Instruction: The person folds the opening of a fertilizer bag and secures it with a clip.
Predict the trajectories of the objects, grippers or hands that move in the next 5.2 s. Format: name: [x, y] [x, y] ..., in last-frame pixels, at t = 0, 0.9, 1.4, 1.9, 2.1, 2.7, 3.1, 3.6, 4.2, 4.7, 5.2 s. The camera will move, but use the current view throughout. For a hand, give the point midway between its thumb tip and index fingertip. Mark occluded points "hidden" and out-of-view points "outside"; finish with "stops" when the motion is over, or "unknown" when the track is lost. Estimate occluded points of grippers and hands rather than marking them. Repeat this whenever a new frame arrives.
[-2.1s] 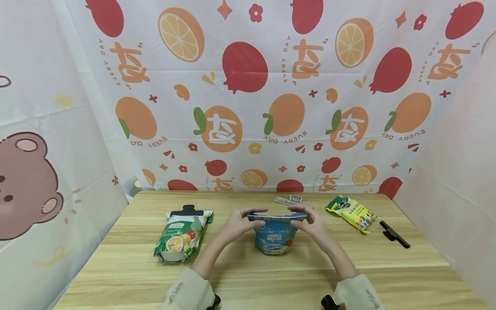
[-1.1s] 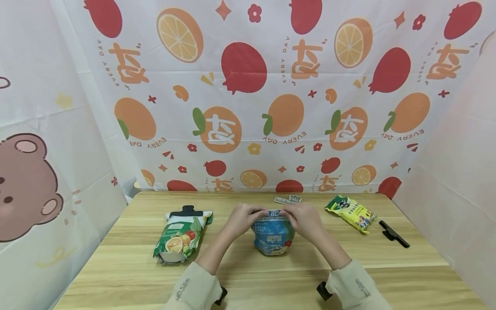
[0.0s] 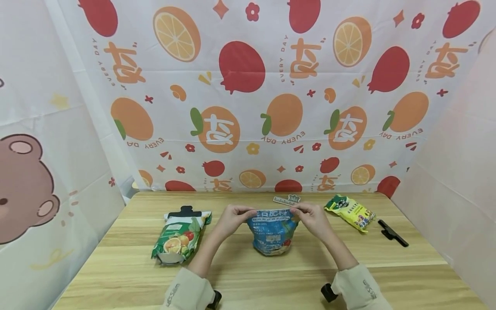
left hand: [243, 213] [257, 214] [254, 215] [250, 215] [246, 216] [246, 231] [242, 231] [240, 230] [240, 227] [254, 222] [254, 225]
right hand: [277, 211] [261, 214] [266, 215] [272, 215] [277, 214] [277, 225] [273, 226] [270, 227] [271, 227] [261, 221] [260, 226]

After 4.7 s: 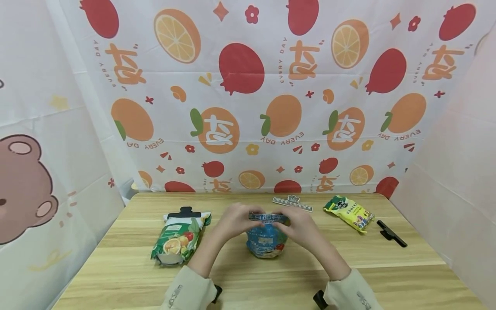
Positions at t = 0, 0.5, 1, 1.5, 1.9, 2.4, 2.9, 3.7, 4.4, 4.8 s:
left hand: [253, 222] [254, 225] [253, 224] [240, 220] stops
right hand: [260, 220] [260, 225] [259, 225] [270, 219] [272, 219] [278, 196] [284, 179] [282, 198] [286, 204] [281, 202]

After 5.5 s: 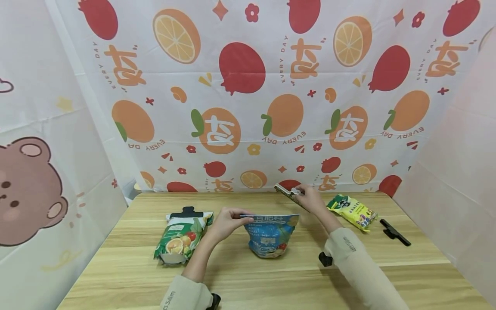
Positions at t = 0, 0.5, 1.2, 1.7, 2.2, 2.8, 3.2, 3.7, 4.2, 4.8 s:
white patterned bag clip: [290, 195] [282, 192] [282, 191] [281, 198] [281, 200] [274, 215] [271, 220] stops
right hand: [281, 193] [273, 191] [275, 189] [277, 198] [277, 199] [268, 211] [261, 216] [260, 216] [255, 217] [253, 219]

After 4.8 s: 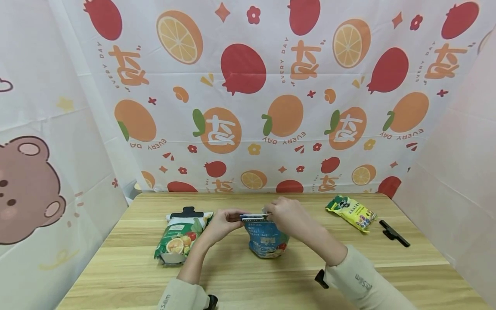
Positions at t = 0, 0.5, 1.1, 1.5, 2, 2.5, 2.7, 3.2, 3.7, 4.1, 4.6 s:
left hand: [234, 220] [235, 221] [239, 221] [237, 222] [236, 223] [237, 223] [237, 223] [239, 223] [242, 231] [245, 234] [247, 232]
right hand: [253, 217] [262, 212] [275, 222] [264, 214] [254, 216] [254, 217] [254, 216] [266, 213] [274, 227] [269, 237] [268, 234]

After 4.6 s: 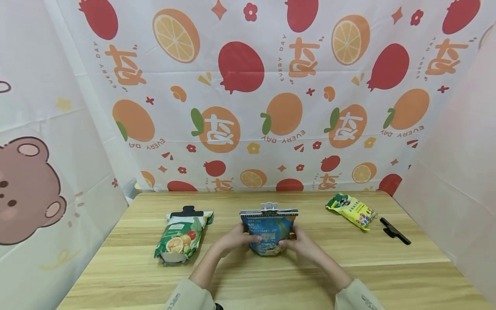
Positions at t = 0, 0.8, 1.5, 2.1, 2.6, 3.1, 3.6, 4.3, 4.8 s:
blue fertilizer bag: [268, 233] [267, 226] [267, 221] [268, 224] [269, 230] [270, 234] stops
white patterned bag clip: [269, 211] [267, 200] [267, 193] [268, 196] [267, 205] [268, 212] stops

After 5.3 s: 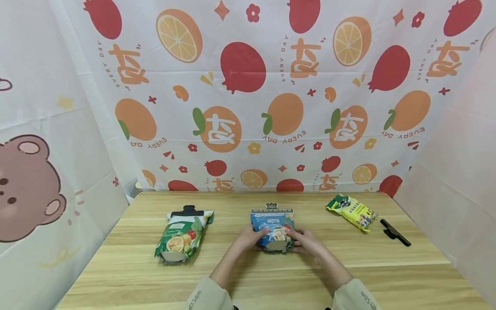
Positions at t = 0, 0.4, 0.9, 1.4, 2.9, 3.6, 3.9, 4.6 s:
yellow fertilizer bag: [353, 212] [353, 212] [353, 212] [350, 210] [345, 226] stops
left hand: [253, 233] [249, 227] [273, 221] [316, 225] [332, 240] [332, 238] [332, 238] [325, 231]
right hand: [276, 231] [280, 232] [316, 210] [350, 205] [343, 215] stops

